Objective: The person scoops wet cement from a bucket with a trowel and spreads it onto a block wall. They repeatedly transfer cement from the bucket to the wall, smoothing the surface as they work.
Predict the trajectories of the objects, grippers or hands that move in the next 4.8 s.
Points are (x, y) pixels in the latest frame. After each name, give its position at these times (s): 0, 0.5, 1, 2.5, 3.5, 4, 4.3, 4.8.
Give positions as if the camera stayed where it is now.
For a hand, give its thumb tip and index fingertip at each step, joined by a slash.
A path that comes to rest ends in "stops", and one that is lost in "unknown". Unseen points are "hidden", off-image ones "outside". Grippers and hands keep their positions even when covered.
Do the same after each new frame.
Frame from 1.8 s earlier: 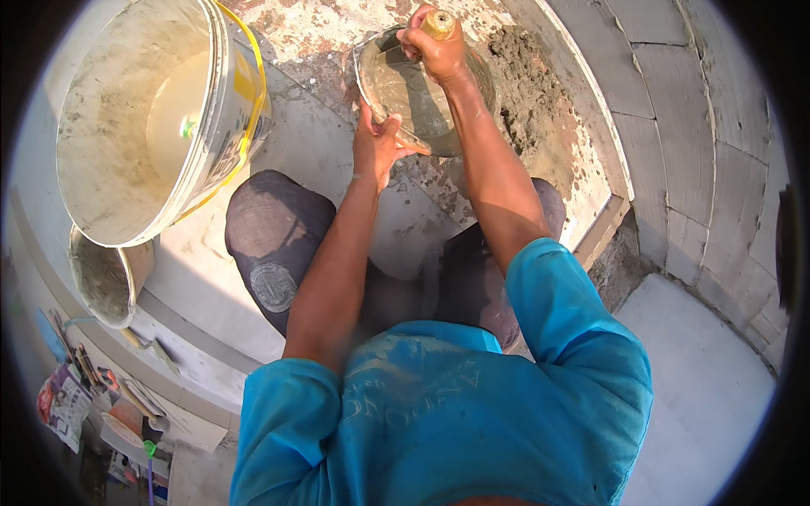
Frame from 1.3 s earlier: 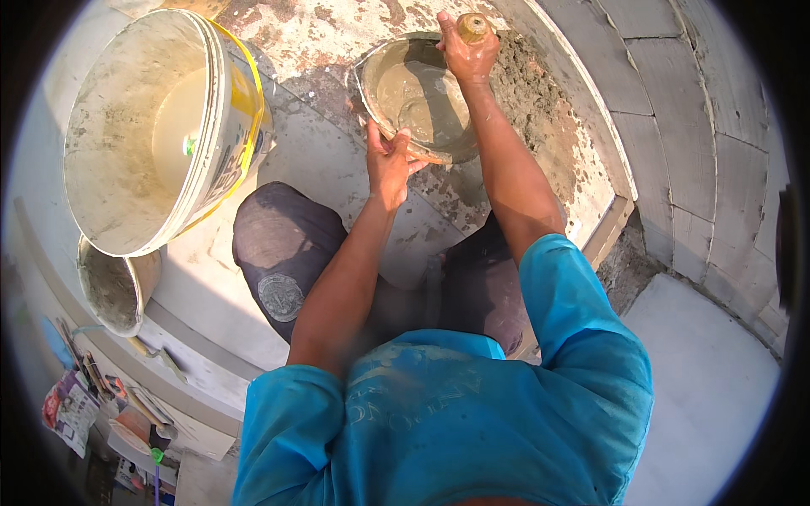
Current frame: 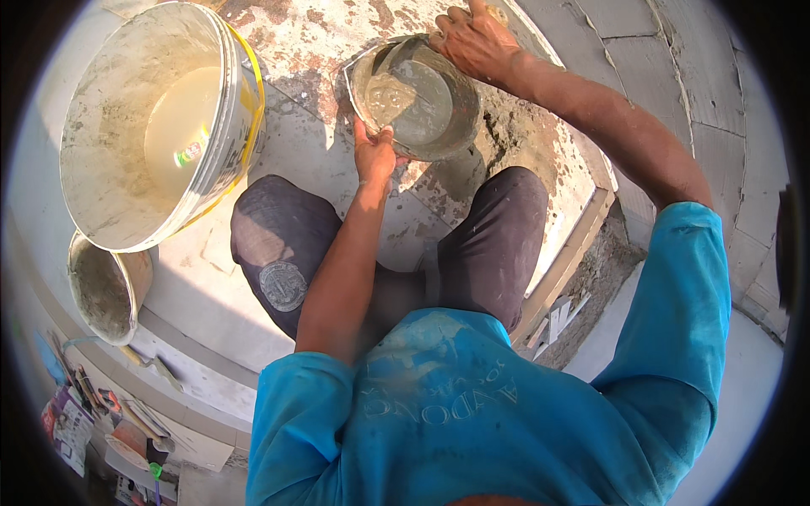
wooden-handled steel trowel: (425, 42) (454, 124) (447, 104) (444, 98) (460, 84) (446, 106) (473, 36) (417, 46)
left hand: (392, 130)/(368, 114) (402, 130)/(369, 114) (391, 132)/(361, 117) (388, 127)/(359, 113) (404, 121)/(370, 105) (398, 118)/(367, 105) (404, 117)/(377, 99) (407, 102)/(377, 85)
right hand: (459, 52)/(460, 47) (461, 119)/(472, 121) (462, 115)/(467, 104) (448, 107)/(460, 98) (462, 102)/(468, 85) (460, 115)/(466, 97) (496, 42)/(495, 30) (469, 53)/(454, 42)

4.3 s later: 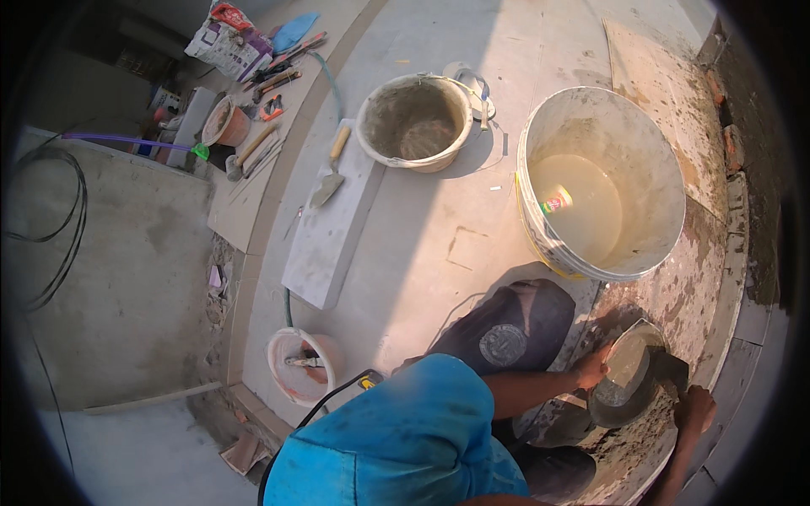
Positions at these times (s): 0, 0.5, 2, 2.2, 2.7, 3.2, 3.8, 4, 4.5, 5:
wooden-handled steel trowel: (677, 385) (659, 352) (616, 401) (633, 399) (665, 352) (657, 366) (634, 393) (633, 393) (617, 412) (636, 404)
left hand: (605, 370)/(611, 342) (617, 366)/(622, 336) (597, 365)/(602, 342) (597, 366)/(602, 341) (609, 353)/(616, 332) (610, 353)/(612, 338) (608, 366)/(609, 347) (598, 365)/(601, 350) (595, 383)/(610, 366) (604, 378)/(613, 359)
right hand: (678, 401)/(686, 395) (665, 390)/(670, 375) (610, 410)/(616, 413) (618, 409)/(624, 414) (657, 357)/(660, 360) (650, 384)/(655, 380) (624, 410)/(630, 410) (625, 405)/(630, 406) (613, 416)/(621, 421) (630, 422)/(635, 424)

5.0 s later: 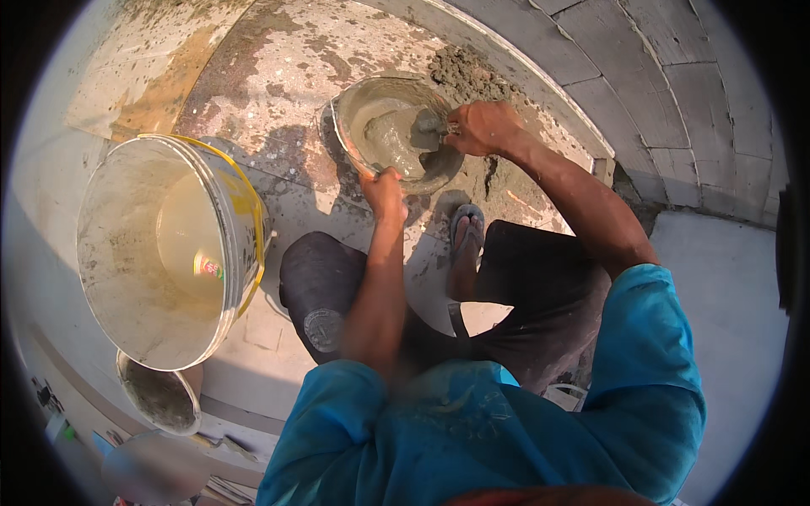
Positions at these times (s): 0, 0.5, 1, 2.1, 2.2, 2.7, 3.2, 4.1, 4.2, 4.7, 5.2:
small cement-coated bucket: (397, 133) (397, 134) (409, 131) (407, 129) (411, 129) (471, 41) outside outside outside outside hidden
wooden-handled steel trowel: (438, 129) (385, 124) (445, 132) (444, 134) (441, 126) (550, 34) outside outside outside outside hidden
left hand: (398, 173)/(380, 156) (384, 168)/(373, 152) (405, 167)/(385, 152) (400, 170)/(379, 154) (405, 173)/(381, 157) (470, 104)/(428, 81) (379, 22)/(345, 17) outside outside outside outside
right hand: (460, 139)/(467, 127) (409, 104)/(408, 98) (450, 140)/(470, 140) (456, 147)/(463, 135) (469, 133)/(472, 122) (588, 52)/(579, 40) outside outside outside unknown

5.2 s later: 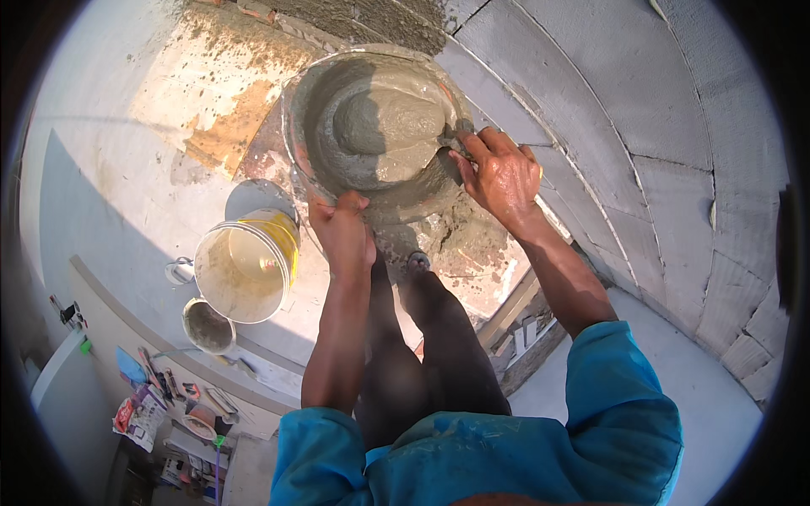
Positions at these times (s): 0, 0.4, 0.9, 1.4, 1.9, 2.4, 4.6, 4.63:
small cement-coated bucket: (376, 134) (343, 157) (382, 103) (301, 137) (382, 74) (342, 188) (414, 119) (449, 112)
wooden-handled steel trowel: (428, 134) (441, 60) (456, 112) outside (481, 77) outside (513, 208) (511, 191)
left hand: (355, 197)/(333, 170) (316, 220)/(301, 208) (341, 206)/(300, 157) (275, 218)/(244, 173) (329, 207)/(277, 137) (302, 270)/(270, 217) (307, 302)/(255, 229) (336, 295)/(284, 219)
right hand: (453, 157)/(464, 137) (493, 55)/(495, 63) (488, 142)/(494, 111) outside (532, 134)/(543, 92) (682, 34)/(664, 40) (645, 199)/(642, 135) (587, 228)/(596, 175)

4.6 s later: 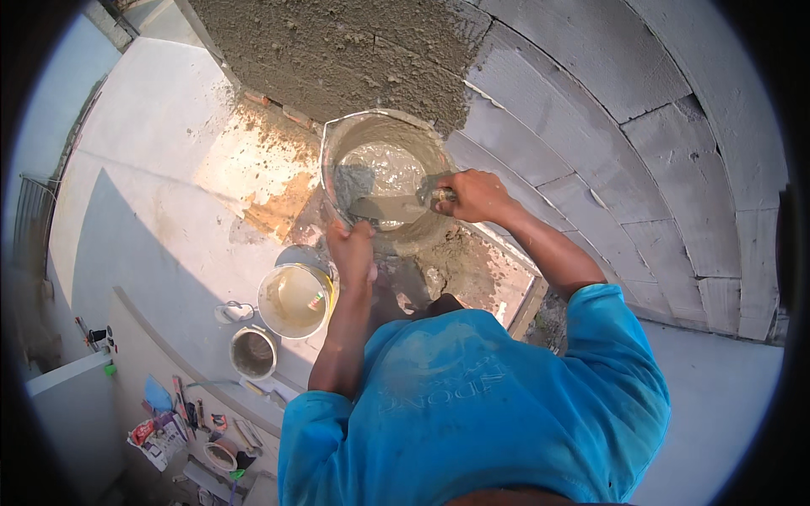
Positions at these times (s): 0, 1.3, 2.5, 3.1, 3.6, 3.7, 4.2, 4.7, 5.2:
small cement-coated bucket: (389, 182) (413, 210) (386, 177) (416, 154) (394, 184) (394, 190) (443, 175) (430, 205) (466, 187)
wooden-handled steel trowel: (413, 201) (473, 183) (451, 12) (445, 164) outside (656, 16) (482, 178) (695, 45) (507, 191)
left hand: (365, 228)/(353, 209) (394, 252)/(379, 250) (369, 221)/(354, 210) (391, 201)/(372, 178) (371, 230)/(355, 210) (368, 233)/(349, 209) (420, 229)/(397, 194) (403, 249)/(388, 235) (439, 238)/(414, 209)
right hand: (440, 207)/(445, 191) (510, 190)/(512, 173) (494, 17)/(489, 31) (474, 177)/(471, 157) outside (663, 53)/(649, 46) (507, 198)/(510, 180) (696, 79)/(682, 76) (529, 206)/(534, 189)

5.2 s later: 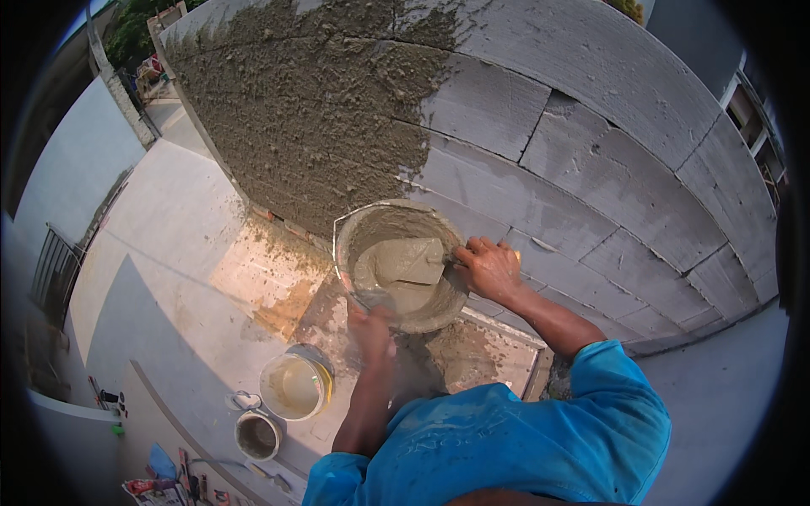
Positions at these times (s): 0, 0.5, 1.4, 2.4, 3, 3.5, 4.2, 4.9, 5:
small cement-coated bucket: (401, 266) (390, 295) (407, 337) (397, 311) (385, 366) (399, 324) (381, 372) (397, 334) (392, 339)
wooden-handled steel trowel: (433, 261) (554, 38) (434, 315) (422, 298) (448, 230) (419, 317) (413, 297) (418, 330) (419, 333)
left hand: (382, 310)/(362, 289) (369, 332)/(344, 309) (403, 370)/(388, 361) (395, 352)/(375, 339) (384, 390)/(371, 384) (406, 355)/(381, 346) (382, 392)/(372, 388) (400, 360)/(389, 357) (392, 362)/(385, 362)
right hand: (457, 270)/(459, 253) (565, 60)/(557, 68) (465, 317)/(462, 302) (451, 307)/(447, 295) (451, 253)/(456, 246) (436, 326)/(431, 316) (426, 299)/(431, 291) (435, 336)/(432, 327) (439, 336)/(437, 326)

